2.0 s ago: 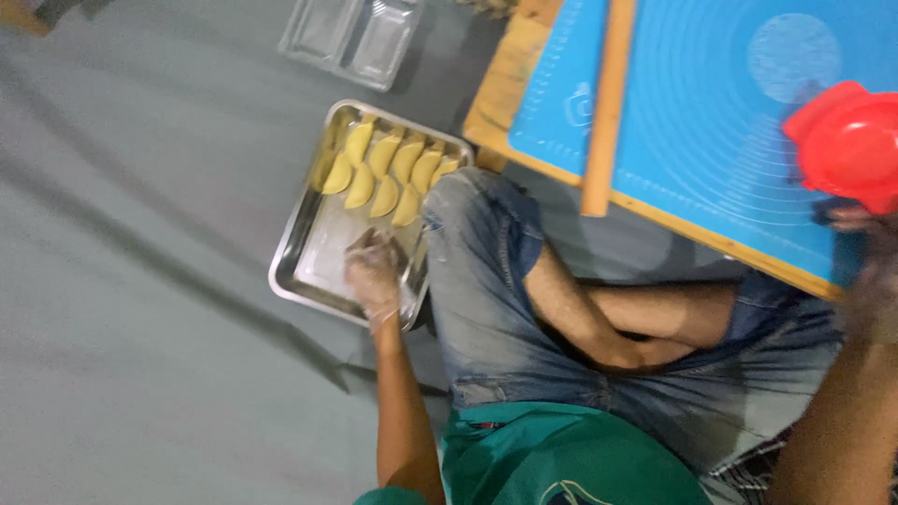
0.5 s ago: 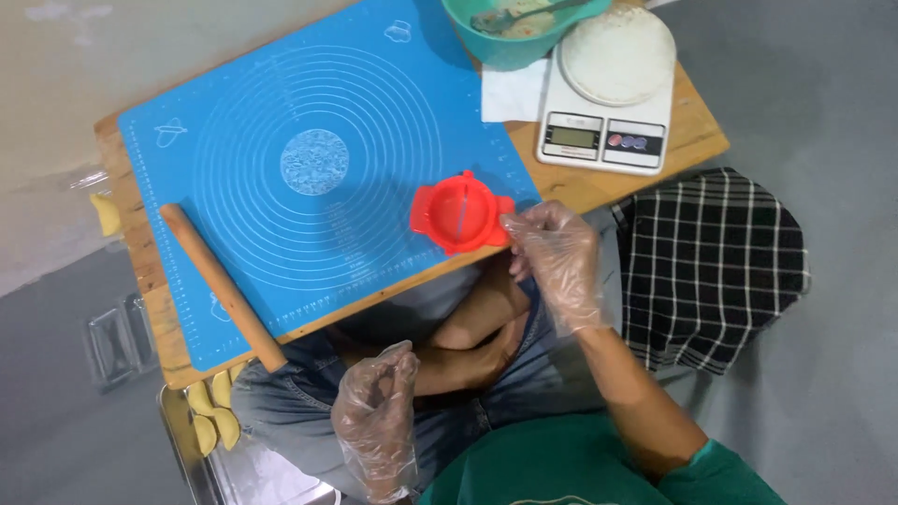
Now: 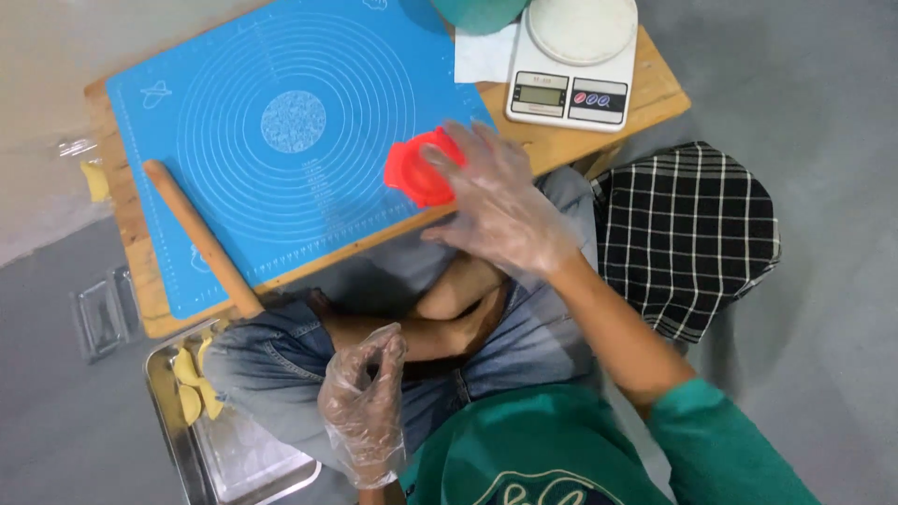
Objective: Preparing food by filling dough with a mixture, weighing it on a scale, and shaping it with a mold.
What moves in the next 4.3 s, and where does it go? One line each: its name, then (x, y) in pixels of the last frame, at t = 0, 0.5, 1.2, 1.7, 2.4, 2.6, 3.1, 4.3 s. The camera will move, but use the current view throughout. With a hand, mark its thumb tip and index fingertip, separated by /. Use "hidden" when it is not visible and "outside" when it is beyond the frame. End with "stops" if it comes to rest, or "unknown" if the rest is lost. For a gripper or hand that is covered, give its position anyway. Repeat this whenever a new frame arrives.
red plastic dumpling mold: (428, 168) (403, 214) (450, 330) (424, 339) (410, 334) (405, 335) (404, 333) (397, 343)
left hand: (402, 345)/(392, 338) (413, 335)/(389, 308) (413, 333)/(422, 309) (378, 350)/(408, 329) (375, 342)/(396, 321) (367, 363)/(388, 322) (364, 372)/(377, 323) (353, 347)/(373, 327)
right hand: (421, 239)/(420, 147) (448, 225)/(399, 166) (526, 258)/(521, 242) (508, 201)/(500, 196) (528, 213)/(524, 192) (518, 199)/(516, 178) (508, 200)/(502, 182) (489, 202)/(492, 195)

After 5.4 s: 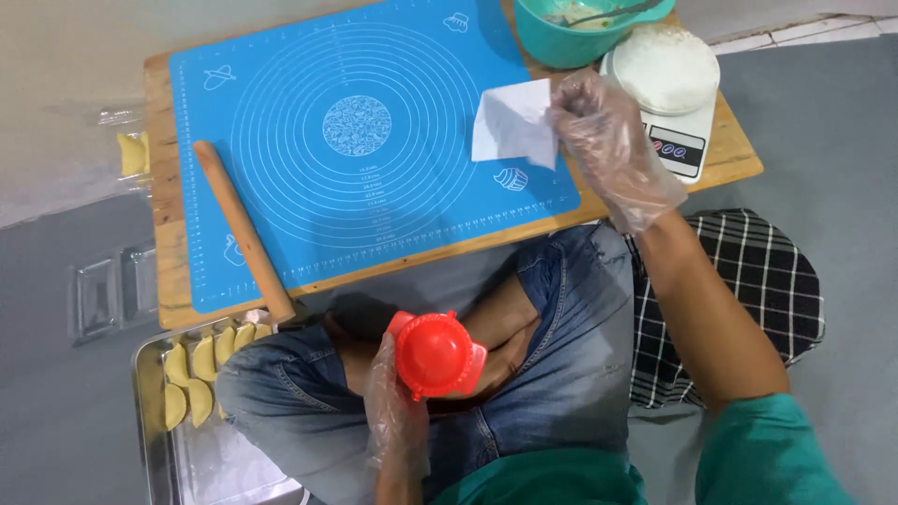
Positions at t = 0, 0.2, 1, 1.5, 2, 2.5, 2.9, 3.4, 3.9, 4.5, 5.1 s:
red plastic dumpling mold: (436, 353) (441, 350) (443, 355) (436, 353) (433, 353) (436, 340) (431, 317) (445, 328) (440, 322) stops
white paper tissue: (514, 123) (512, 143) (483, 178) (461, 201) (459, 206) (459, 254) (436, 322) (479, 286) (519, 295) (533, 287) (502, 316)
left hand: (387, 349)/(419, 328) (389, 338)/(417, 328) (393, 344)/(421, 331) (383, 348)/(406, 330) (385, 353)/(403, 331) (395, 323)/(416, 312) (400, 316)/(431, 313) (393, 322)/(421, 323) (410, 327)/(411, 308) (398, 325)/(419, 314) (394, 335)/(413, 316)
right hand: (552, 118)/(552, 113) (592, 129)/(570, 84) (532, 132)/(538, 140) (474, 151)/(480, 149) (483, 186)/(478, 183) (474, 258)/(483, 244) (462, 320)/(440, 320) (500, 327)/(485, 310) (524, 309)/(513, 288) (544, 312)/(534, 295) (509, 326)/(499, 312)

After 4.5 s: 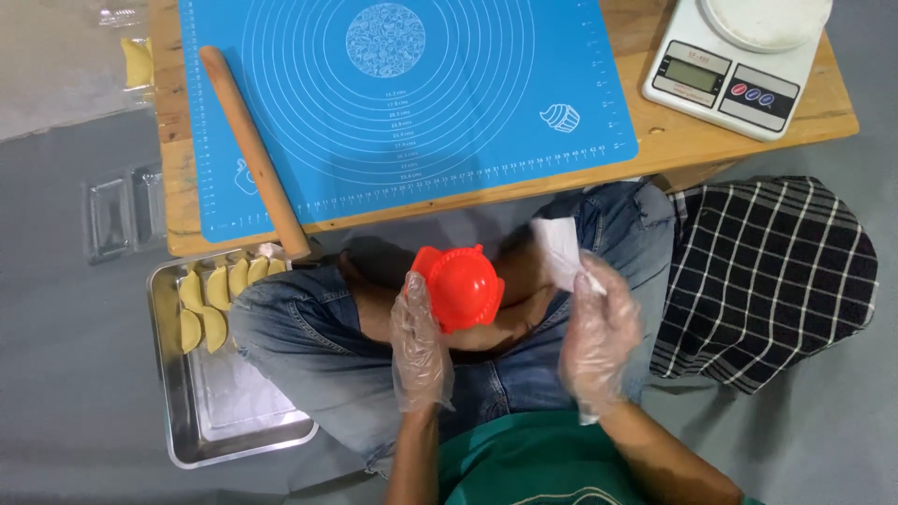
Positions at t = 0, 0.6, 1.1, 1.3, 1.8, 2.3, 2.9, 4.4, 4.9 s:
red plastic dumpling mold: (459, 288) (453, 286) (449, 295) (453, 299) (442, 312) (172, 249) (197, 201) stops
wooden rolling pin: (254, 153) (254, 153) (254, 153) (254, 153) (254, 153) (254, 153) (254, 153) (512, 266) (524, 252)
white paper tissue: (561, 252) (526, 283) (513, 295) (489, 296) (578, 294) (563, 308) (543, 312) (510, 206) (477, 271)
left hand: (414, 284)/(436, 274) (409, 294)/(431, 275) (416, 299)/(417, 275) (429, 293)/(446, 280) (398, 279)/(410, 274) (84, 244)/(133, 264) (142, 146)/(140, 171) (466, 343)/(449, 302) (439, 339)/(455, 353)
right hand: (574, 283)/(564, 263) (535, 297)/(525, 281) (523, 303)/(517, 287) (494, 333)/(471, 318) (613, 301)/(616, 284) (597, 307)/(595, 290) (574, 307)/(566, 292) (552, 169)/(543, 145) (481, 307)/(455, 293)

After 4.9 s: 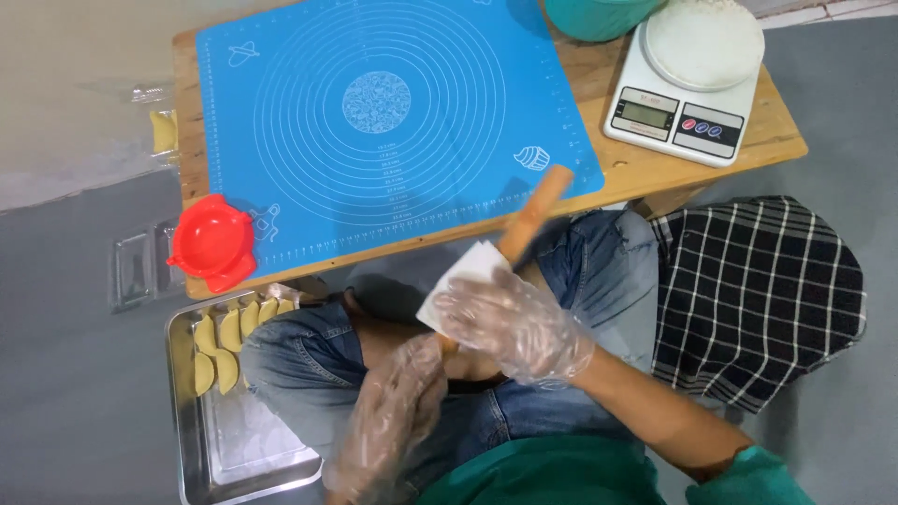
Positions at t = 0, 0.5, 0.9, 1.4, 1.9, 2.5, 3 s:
wooden rolling pin: (494, 260) (474, 297) (68, 236) (25, 180) (70, 159) (86, 152) (245, 62)
white paper tissue: (464, 286) (506, 221) (448, 91) (240, 56) (352, 316) (251, 108) (303, 160)
left hand: (430, 348)/(448, 364) (421, 351)/(462, 373) (255, 302)/(254, 299) (156, 208)/(183, 240) (171, 190)/(167, 212) (189, 199)/(205, 219) (235, 182)/(230, 163)
right hand: (471, 321)/(444, 307) (507, 261)/(492, 239) (469, 75)/(453, 61) (264, 61)/(240, 55) (351, 287)/(336, 303) (272, 106)/(256, 99) (339, 174)/(299, 168)

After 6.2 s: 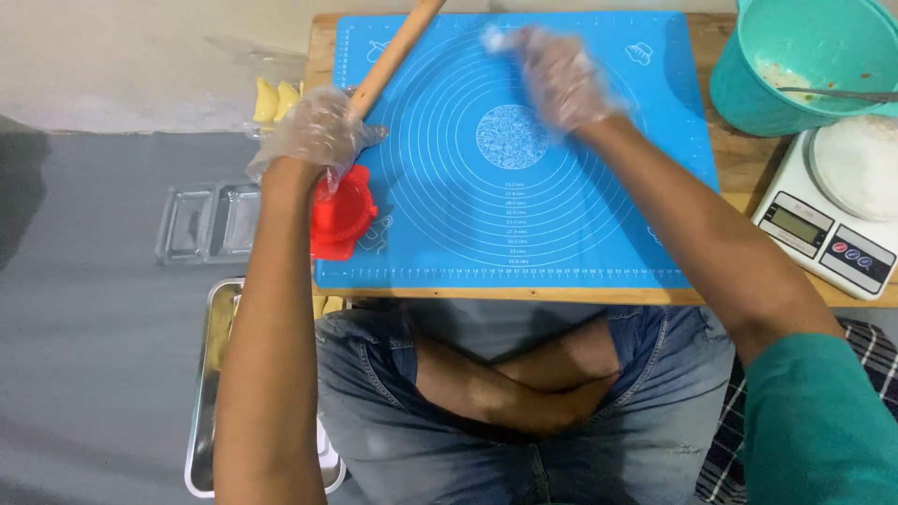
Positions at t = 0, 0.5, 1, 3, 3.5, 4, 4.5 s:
wooden rolling pin: (393, 56) (390, 63) (394, 58) (382, 63) (382, 65) (375, 66) (385, 58)
white paper tissue: (498, 39) (535, 225) (517, 93) (550, 264) (610, 75) (601, 314) (571, 40)
left hand: (383, 133)/(355, 134) (379, 133)/(355, 124) (385, 132)/(357, 100) (366, 130)/(340, 111) (370, 130)/(338, 113) (369, 125)/(340, 98) (370, 133)/(342, 108)
right hand: (529, 55)/(565, 46) (559, 186)/(539, 184) (522, 114)/(507, 125) (583, 259)/(552, 267) (629, 96)/(617, 90) (636, 311)/(611, 285) (599, 81)/(602, 91)

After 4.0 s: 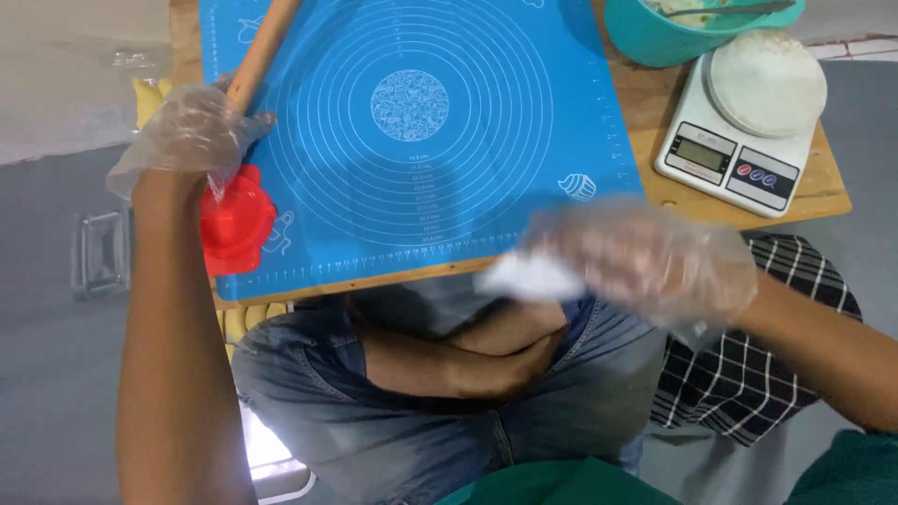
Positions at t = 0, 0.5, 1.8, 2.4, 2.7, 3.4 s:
wooden rolling pin: (260, 53) (268, 43) (271, 32) (264, 48) (264, 33) (294, 26)
white paper tissue: (529, 276) outside (570, 211) (563, 54) (633, 169) (683, 236)
left hand: (268, 120)/(231, 95) (271, 128)/(237, 106) (273, 118)/(235, 124) (261, 126)/(229, 134) (261, 118)/(225, 129) (270, 117)/(237, 98)
right hand: (562, 267)/(534, 245) (503, 29)/(508, 40) (674, 237)/(629, 241) (571, 74)/(546, 45) (685, 228)/(630, 180) (721, 217)/(705, 219)

